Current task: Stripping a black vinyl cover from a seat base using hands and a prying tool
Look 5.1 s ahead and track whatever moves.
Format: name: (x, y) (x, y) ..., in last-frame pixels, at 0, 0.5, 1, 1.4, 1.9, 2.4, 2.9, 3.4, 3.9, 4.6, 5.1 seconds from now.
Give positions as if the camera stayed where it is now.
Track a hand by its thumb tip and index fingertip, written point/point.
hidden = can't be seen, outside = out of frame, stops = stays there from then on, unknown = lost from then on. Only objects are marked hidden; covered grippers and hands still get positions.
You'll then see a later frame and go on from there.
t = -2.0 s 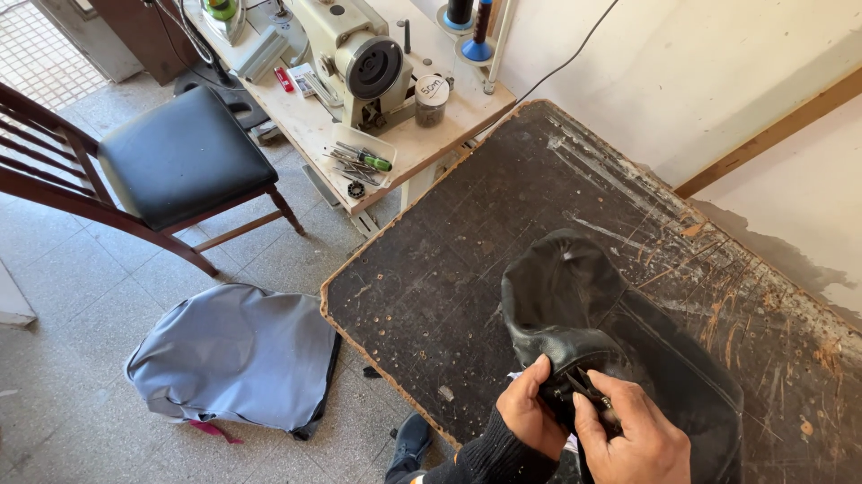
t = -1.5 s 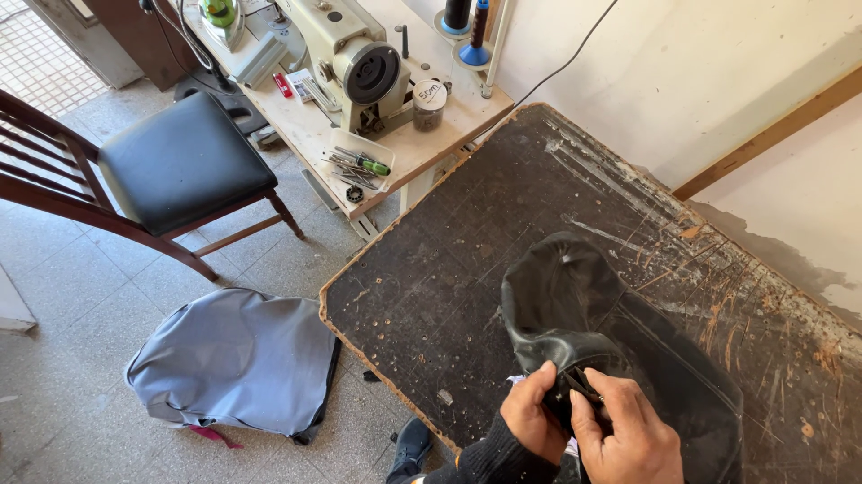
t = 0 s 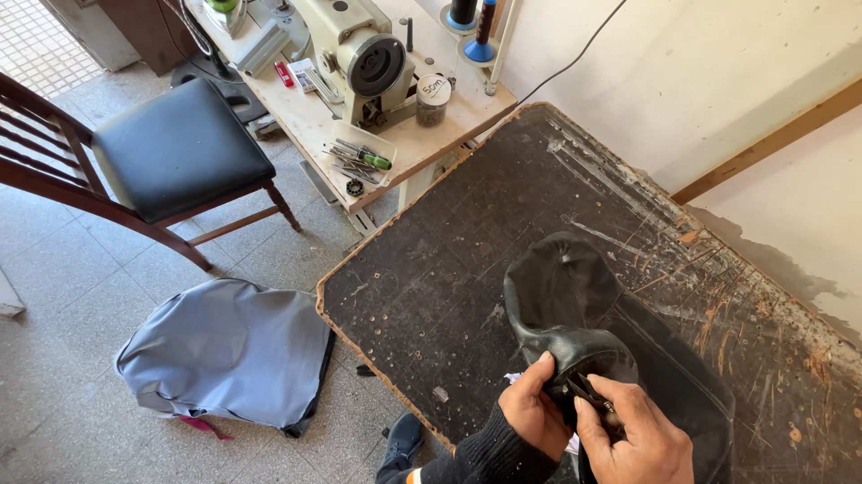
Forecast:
metal thread snips: (595, 399) (597, 401) (597, 401) (594, 401) (593, 401) (587, 393) (611, 382) (620, 366) (599, 395) (595, 391) (584, 378)
left hand: (549, 356)/(580, 354) (553, 358)/(579, 358) (551, 358)/(577, 358) (553, 358)/(582, 359) (554, 356)/(580, 358) (561, 364)/(578, 371) (548, 359)/(562, 355) (554, 347)/(563, 363) (548, 349)/(548, 371) (550, 349)/(554, 370) (551, 350)/(557, 368)
right hand: (584, 398)/(591, 379) (585, 401)/(595, 380) (584, 402)/(593, 380) (582, 400)/(587, 381) (582, 400)/(587, 380) (583, 391)/(590, 374) (607, 381)/(613, 369) (611, 362)/(619, 347) (584, 396)/(597, 376) (586, 389)/(593, 372) (581, 378)/(587, 365)

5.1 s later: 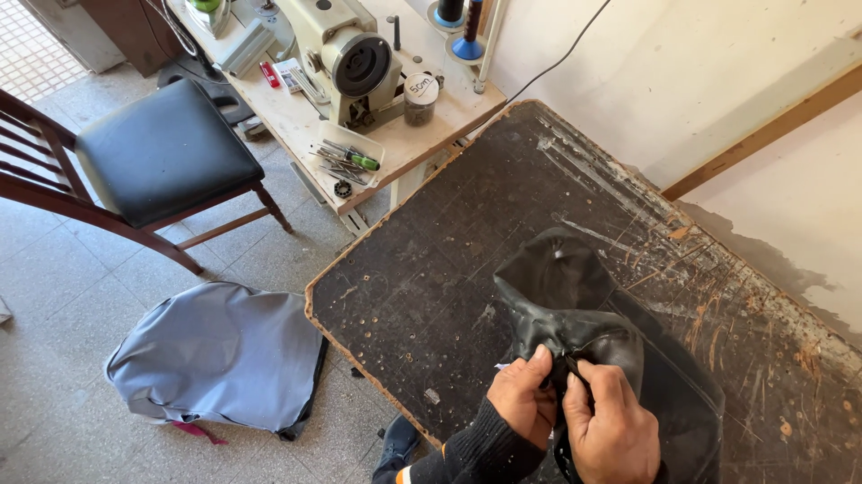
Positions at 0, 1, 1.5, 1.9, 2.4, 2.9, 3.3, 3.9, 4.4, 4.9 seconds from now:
black vinyl seat cover: (602, 347) (600, 343) (601, 345) (602, 344) (611, 357) (628, 384) (588, 396) (565, 404) (584, 415) (660, 449)
metal thread snips: (579, 378) (579, 392) (578, 392) (583, 389) (548, 403) (529, 421) (717, 466) outside outside outside
left hand: (546, 350)/(552, 367) (541, 346)/(569, 358) (540, 347)/(550, 357) (550, 354)/(572, 368) (556, 389)/(535, 410) (528, 408)/(529, 418) (477, 368)/(484, 367) (409, 381)/(407, 371) (428, 408)/(410, 361) (582, 422)/(592, 396)
right hand: (576, 378)/(582, 365) (570, 391)/(580, 375) (573, 393)/(579, 382) (572, 372)/(565, 353) (558, 392)/(547, 390) (558, 414)/(553, 424) (697, 468)/(708, 464) outside outside outside

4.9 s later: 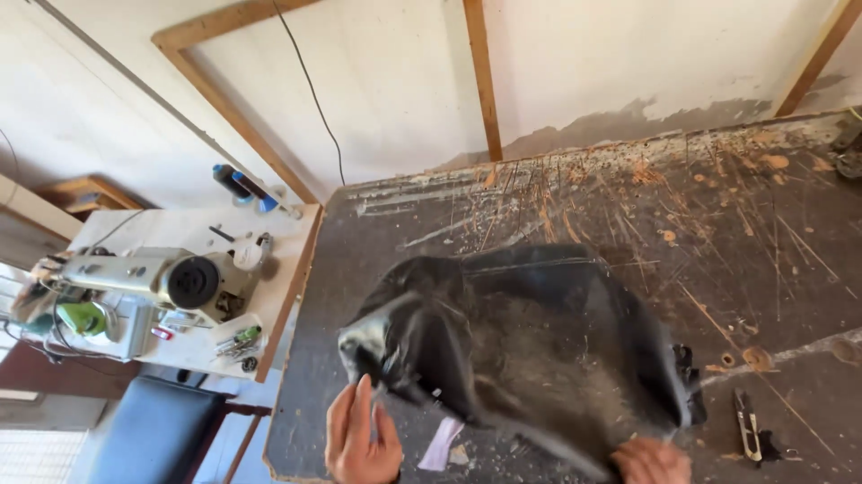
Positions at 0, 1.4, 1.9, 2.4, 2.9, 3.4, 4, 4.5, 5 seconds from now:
black vinyl seat cover: (519, 356) (522, 357) (529, 382) (510, 345) (505, 331) (502, 340) (508, 334) (527, 322) (513, 324)
right hand: (624, 461)/(614, 448) (618, 460)/(618, 422) outside/(618, 464) (598, 392)/(578, 382) (595, 421)/(588, 435) outside (616, 462)/(619, 449) (684, 417)/(675, 401) (471, 402)/(462, 376)

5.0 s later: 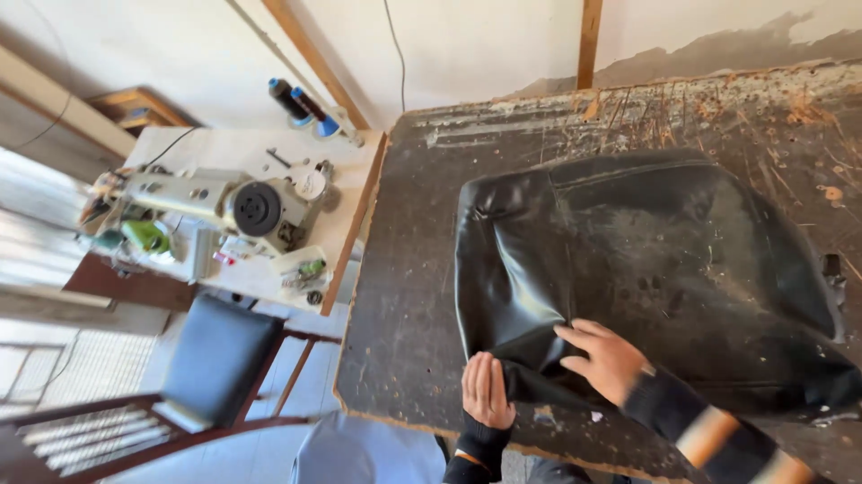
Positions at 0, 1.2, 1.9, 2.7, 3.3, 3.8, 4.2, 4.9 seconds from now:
black vinyl seat cover: (640, 282) (629, 288) (624, 290) (596, 283) (628, 289) (654, 284) (676, 279) (636, 291)
left hand: (501, 392)/(496, 360) (464, 391)/(464, 393) (502, 374)/(484, 387) (474, 371)/(447, 367) (821, 438)/(790, 394) (776, 375)/(745, 386) (763, 360)/(719, 382) (727, 387)/(682, 410)
right hand: (570, 360)/(559, 331) (507, 381)/(534, 313) (529, 360)/(524, 313) (548, 408)/(549, 377) outside outside (838, 370)/(817, 343) (746, 321)/(760, 295)

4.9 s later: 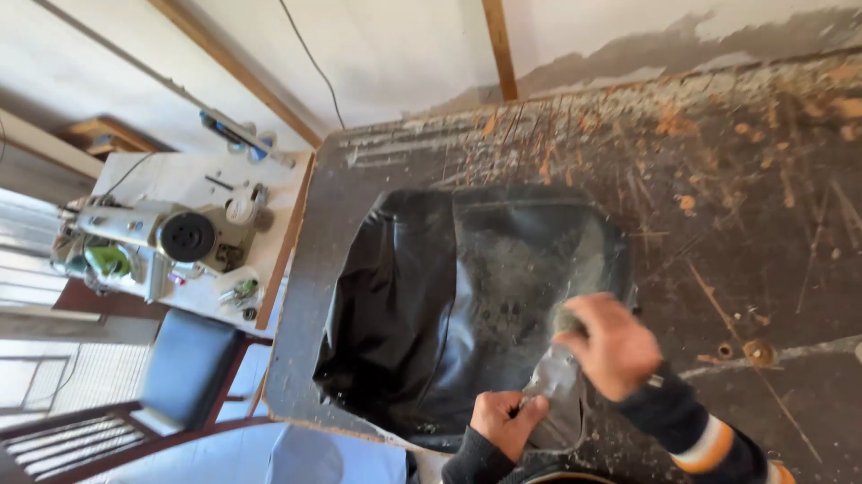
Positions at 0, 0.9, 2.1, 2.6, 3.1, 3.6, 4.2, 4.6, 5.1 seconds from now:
metal thread snips: hidden (585, 385) hidden hidden hidden outside outside outside (618, 462)
left hand: (546, 401)/(505, 424) (518, 433)/(536, 403) (546, 416)/(552, 420) (560, 418)/(565, 419) (572, 466)/(583, 465) (574, 478)/(574, 478) (589, 461)/(602, 469) (598, 467)/(610, 468) (610, 470)/(621, 477)
right hand: (557, 343)/(569, 318) (564, 394)/(562, 399) (559, 421)/(563, 438) (605, 436)/(609, 459) (608, 447)/(605, 483) (606, 457)/outside (618, 456)/outside outside (619, 480)/(635, 461)

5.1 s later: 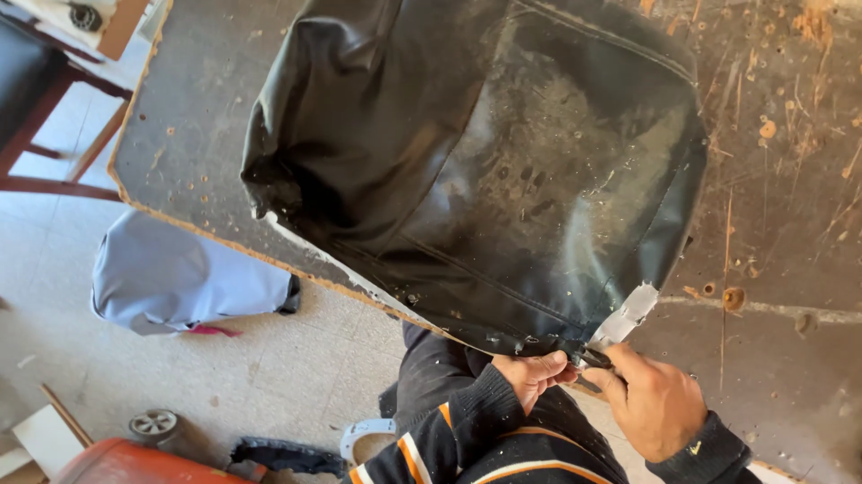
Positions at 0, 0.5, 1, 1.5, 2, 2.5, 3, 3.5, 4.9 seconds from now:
black vinyl seat cover: (478, 161) (478, 161) (475, 159) (476, 159) (477, 161) (478, 157) (479, 156) (488, 155) (520, 153)
metal thread snips: (593, 358) (598, 363) (593, 360) (584, 356) (627, 344) (587, 358) (603, 362) (632, 345) (640, 369)
left hand: (564, 356)/(569, 363) (565, 355)/(568, 360) (563, 351)/(565, 358) (561, 347)/(563, 353) (564, 349)/(561, 350) (568, 350)/(569, 353) (567, 338)/(573, 354) (560, 333)/(574, 355) (578, 350)/(581, 347)
right hand: (589, 374)/(609, 361) (585, 369)/(606, 360) (582, 367)/(610, 368) (575, 365)/(598, 358) (601, 352)/(608, 342) (593, 357)/(583, 346) (569, 364)/(583, 337) (597, 342)/(603, 361) (605, 359)/(623, 394)

